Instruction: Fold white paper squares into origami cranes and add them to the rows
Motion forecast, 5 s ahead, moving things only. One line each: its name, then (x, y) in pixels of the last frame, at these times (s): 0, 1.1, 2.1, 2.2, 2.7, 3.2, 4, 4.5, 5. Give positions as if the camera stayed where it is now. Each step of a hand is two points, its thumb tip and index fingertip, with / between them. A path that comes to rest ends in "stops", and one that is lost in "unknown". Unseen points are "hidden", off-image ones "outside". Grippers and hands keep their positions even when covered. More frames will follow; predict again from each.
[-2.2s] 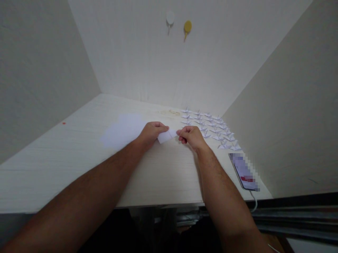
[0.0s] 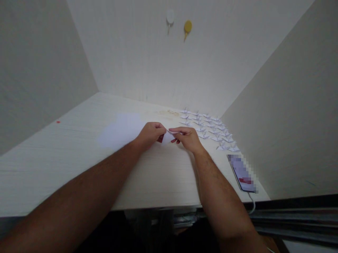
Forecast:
white origami paper: (168, 137) (168, 138) (168, 137) (169, 137) (170, 131) (169, 129) (170, 132) (171, 133) (172, 134)
left hand: (167, 132)/(165, 133) (170, 132)/(167, 133) (171, 131)/(168, 132) (172, 131)/(169, 131) (173, 133)/(170, 132) (171, 132)/(167, 127) (173, 135)/(173, 129) (176, 137)/(174, 125) (176, 139)/(175, 127)
right hand: (173, 134)/(169, 131) (174, 135)/(171, 134) (172, 134)/(175, 136) (172, 134)/(175, 136) (173, 131)/(176, 134) (173, 131)/(176, 135) (176, 133)/(175, 138) (176, 131)/(175, 134) (176, 131)/(176, 134)

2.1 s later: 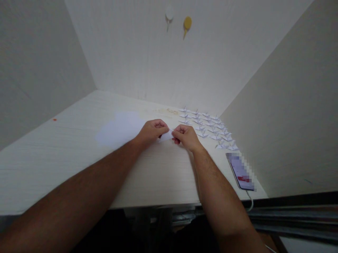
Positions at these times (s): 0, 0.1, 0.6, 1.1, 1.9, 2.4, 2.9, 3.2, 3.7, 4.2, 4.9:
white origami paper: (167, 136) (168, 135) (169, 129) (168, 128) (168, 130) (170, 131) (171, 132) (171, 132) (169, 130) (167, 130) (166, 131)
left hand: (170, 129)/(167, 130) (171, 130)/(168, 130) (172, 132)/(169, 131) (170, 130)/(166, 125) (172, 133)/(172, 127) (175, 135)/(173, 123) (175, 137)/(174, 125) (175, 138)/(175, 126) (174, 135)/(172, 127) (170, 132)/(166, 129) (168, 127)/(166, 127)

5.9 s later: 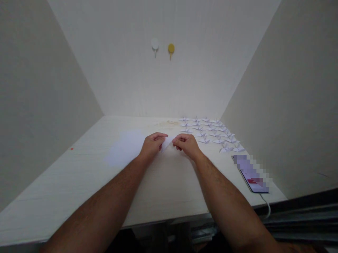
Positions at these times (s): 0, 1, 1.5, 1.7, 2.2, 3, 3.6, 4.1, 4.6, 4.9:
white origami paper: (168, 142) (172, 141) (173, 142) (173, 141) (175, 140) (173, 140) (175, 140) (176, 139) (171, 136) (172, 136)
left hand: (167, 139)/(168, 137) (174, 145)/(174, 141) (174, 144)/(173, 140) (174, 144)/(173, 140) (173, 143)/(172, 138) (170, 141)/(168, 139) (174, 142)/(171, 142) (172, 140)/(171, 139) (170, 139)/(167, 137) (171, 140)/(168, 136)

